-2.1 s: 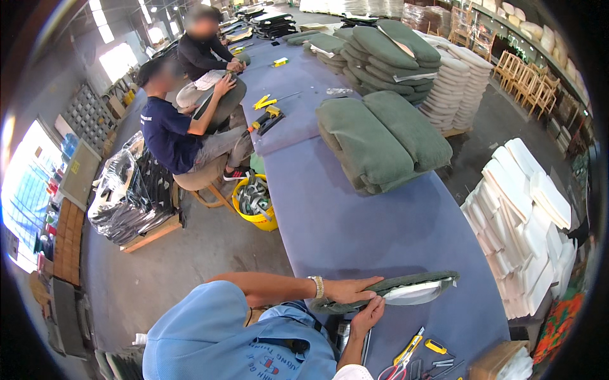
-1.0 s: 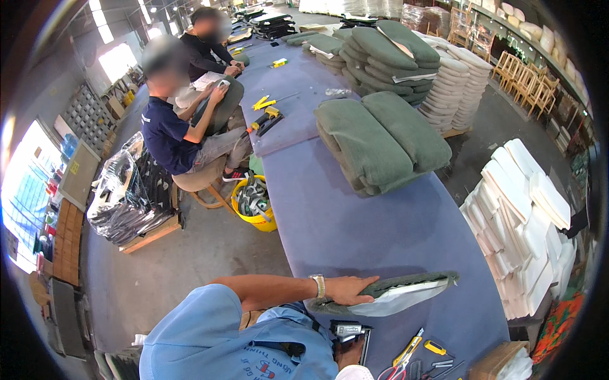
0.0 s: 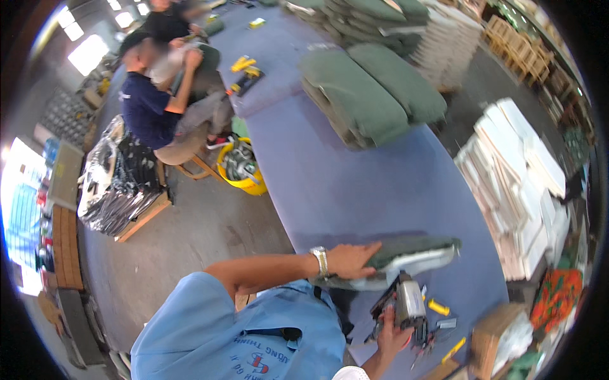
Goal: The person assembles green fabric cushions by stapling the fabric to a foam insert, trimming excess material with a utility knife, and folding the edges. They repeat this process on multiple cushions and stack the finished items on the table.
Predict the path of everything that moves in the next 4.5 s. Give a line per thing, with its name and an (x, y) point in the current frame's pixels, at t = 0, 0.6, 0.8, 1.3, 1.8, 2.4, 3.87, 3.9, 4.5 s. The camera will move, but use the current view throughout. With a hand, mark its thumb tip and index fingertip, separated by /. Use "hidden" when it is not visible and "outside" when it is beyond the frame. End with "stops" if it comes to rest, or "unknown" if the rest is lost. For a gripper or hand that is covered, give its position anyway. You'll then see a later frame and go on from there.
silver pneumatic staple gun: (406, 303) (385, 294) (385, 297) (382, 301) (376, 298) (373, 307) (360, 313) stops
left hand: (372, 273)/(377, 242) (364, 273)/(375, 243) (361, 275)/(374, 244) (360, 275)/(378, 243) (355, 273)/(376, 241) (357, 288)/(386, 249) (342, 285)/(363, 250) stops
right hand: (387, 308)/(403, 300) (370, 299)/(378, 292) (370, 304)/(379, 294) (365, 308)/(377, 295) (361, 306)/(373, 293) (358, 316)/(374, 301) (353, 317)/(363, 303) stops

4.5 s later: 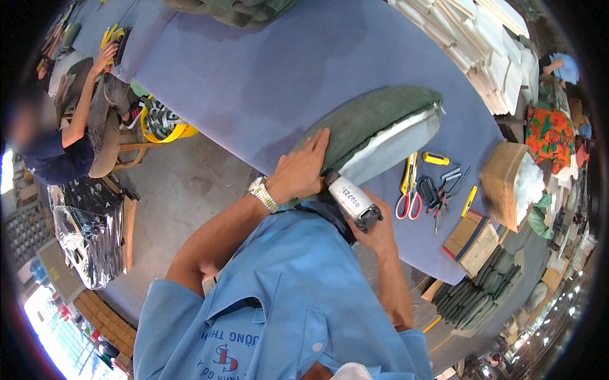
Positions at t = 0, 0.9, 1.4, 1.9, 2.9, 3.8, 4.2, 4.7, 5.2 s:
green fabric cushion: (367, 131) outside outside outside (360, 132) (358, 133) (348, 134) stops
silver pneumatic staple gun: (353, 200) (361, 196) hidden hidden (352, 187) (339, 201) (337, 196) (342, 200) (333, 203)
left hand: (321, 180)/(328, 130) outside unknown
right hand: (347, 216)/(352, 197) (344, 198)/(351, 186) (343, 194)/(350, 183) (341, 188)/(348, 178) (338, 200)/(345, 185) (329, 212)/(335, 194) (327, 206)/(334, 190) (325, 213)/(332, 199) (322, 212)/(327, 196)

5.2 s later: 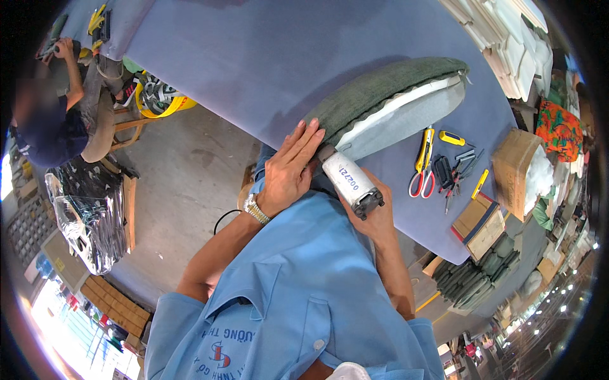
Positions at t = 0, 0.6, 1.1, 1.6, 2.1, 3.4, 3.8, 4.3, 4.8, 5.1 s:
green fabric cushion: (376, 107) (368, 112) (368, 109) (371, 115) (378, 116) (373, 128) (383, 104) (393, 57) (304, 80) (283, 47)
silver pneumatic staple gun: (351, 181) (357, 180) (349, 179) (351, 185) (383, 176) stops
left hand: (302, 163)/(321, 130) (313, 166)/(314, 125) (303, 160)/(314, 127) (311, 171)/(318, 133) (316, 164)/(312, 125) (437, 132)/(442, 95) (405, 162)/(419, 118) (325, 95)/(334, 47) (280, 76)/(281, 77) (267, 76)/(275, 53)
right hand: (339, 191)/(345, 173) (344, 193)/(349, 176) (334, 186)/(340, 172) (341, 205)/(345, 178) (379, 185)/(389, 172) (424, 104)/(427, 96) (428, 84)/(436, 93) (443, 69)/(483, 65) (302, 89)/(305, 58) (367, 84)/(386, 80)

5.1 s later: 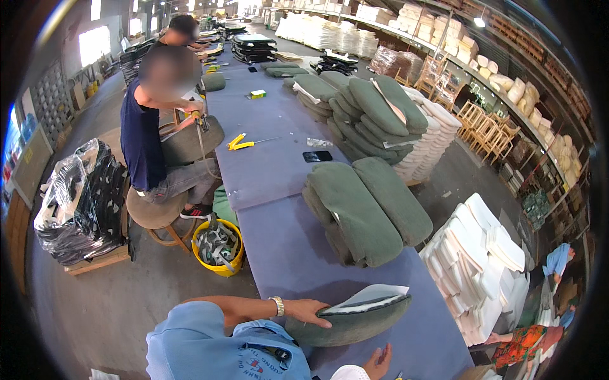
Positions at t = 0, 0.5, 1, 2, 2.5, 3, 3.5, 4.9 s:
green fabric cushion: (350, 318) (369, 345) (374, 334) (366, 334) (356, 327) (360, 335) (356, 330) (376, 351)
yellow and black utility knife: outside outside outside outside outside outside (397, 366) (408, 356)
left hand: (330, 327)/(333, 311) (351, 359)/(363, 346) (374, 336)/(373, 336) (351, 331)/(345, 337) (338, 322)/(332, 320) (343, 330)/(338, 335) (362, 330)/(357, 319) (367, 345)/(361, 347)
right hand: (377, 350)/(387, 348) (407, 343)/(412, 346) (400, 334)/(408, 329) (369, 372)/(368, 363) outside outside (396, 362)/(394, 361) (418, 356)/(428, 350)

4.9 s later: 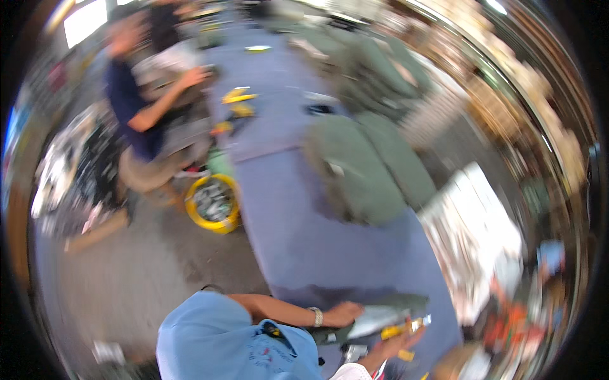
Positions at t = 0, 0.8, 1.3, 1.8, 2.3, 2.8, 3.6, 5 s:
green fabric cushion: (371, 318) (373, 322) (374, 319) (373, 314) (386, 317) (384, 316) stops
yellow and black utility knife: (403, 328) (388, 346) (408, 351) (410, 345) (418, 330) (419, 330) (426, 326) (416, 335)
left hand: (363, 312)/(357, 313) (357, 316)/(349, 316) (386, 305)/(396, 296) (414, 289)/(403, 288) (416, 304)/(421, 296) (417, 299)/(415, 296) stops
right hand: (413, 329)/(422, 324) (389, 348)/(399, 343) (402, 350)/(406, 343) (402, 338)/(404, 335) (412, 319)/(418, 320) (413, 317)/(418, 317) (417, 314)/(426, 311) (406, 323)/(416, 320)

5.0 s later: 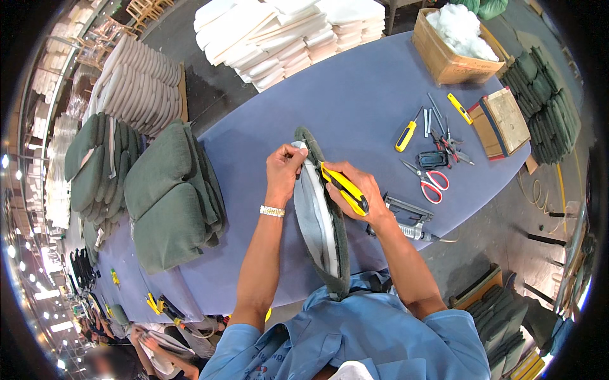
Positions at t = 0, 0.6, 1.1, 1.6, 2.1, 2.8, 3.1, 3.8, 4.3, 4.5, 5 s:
yellow and black utility knife: (344, 189) (355, 183) (341, 176) (337, 179) (343, 191) (356, 241) (362, 265) (364, 262) (365, 259) (364, 261) (366, 256)
left hand: (305, 150)/(301, 156) (313, 151)/(302, 157) (296, 150)/(292, 161) (303, 147)/(297, 158) (301, 146)/(294, 158) (298, 154)/(289, 165) (294, 142)/(289, 156) outside outside outside (337, 299)/(345, 271)
right hand: (330, 186)/(328, 166) (338, 179)/(341, 158) (326, 173)/(325, 152) (324, 173)/(323, 154) (328, 185)/(328, 165) (343, 235)/(343, 216) (350, 259)/(352, 241) (351, 255)/(355, 236) stops

